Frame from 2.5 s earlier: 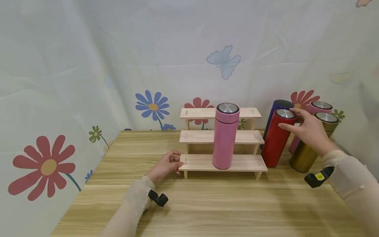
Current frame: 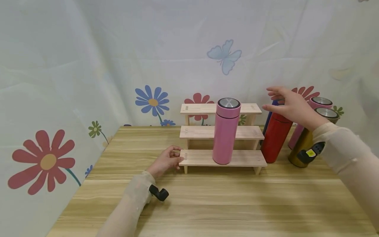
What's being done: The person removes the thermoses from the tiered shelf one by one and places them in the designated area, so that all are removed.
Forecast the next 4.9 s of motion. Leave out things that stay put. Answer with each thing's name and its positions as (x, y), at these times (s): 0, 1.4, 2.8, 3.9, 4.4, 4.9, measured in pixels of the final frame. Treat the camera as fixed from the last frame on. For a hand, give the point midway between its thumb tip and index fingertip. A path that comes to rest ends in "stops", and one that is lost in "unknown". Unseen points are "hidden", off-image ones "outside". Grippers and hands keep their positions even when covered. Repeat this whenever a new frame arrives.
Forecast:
pink thermos: (226, 132) (226, 132) (226, 132) (227, 133) (243, 130) (264, 127)
right hand: (258, 98) (235, 109) (225, 113) (226, 112) (243, 109) (265, 107)

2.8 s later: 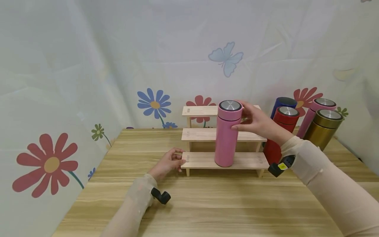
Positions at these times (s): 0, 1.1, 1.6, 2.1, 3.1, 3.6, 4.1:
pink thermos: (227, 134) (229, 135) (245, 132) (266, 129) (295, 134) (301, 142) (301, 147)
right hand: (226, 115) (228, 115) (245, 111) (267, 109) (297, 115) (302, 123) (305, 130)

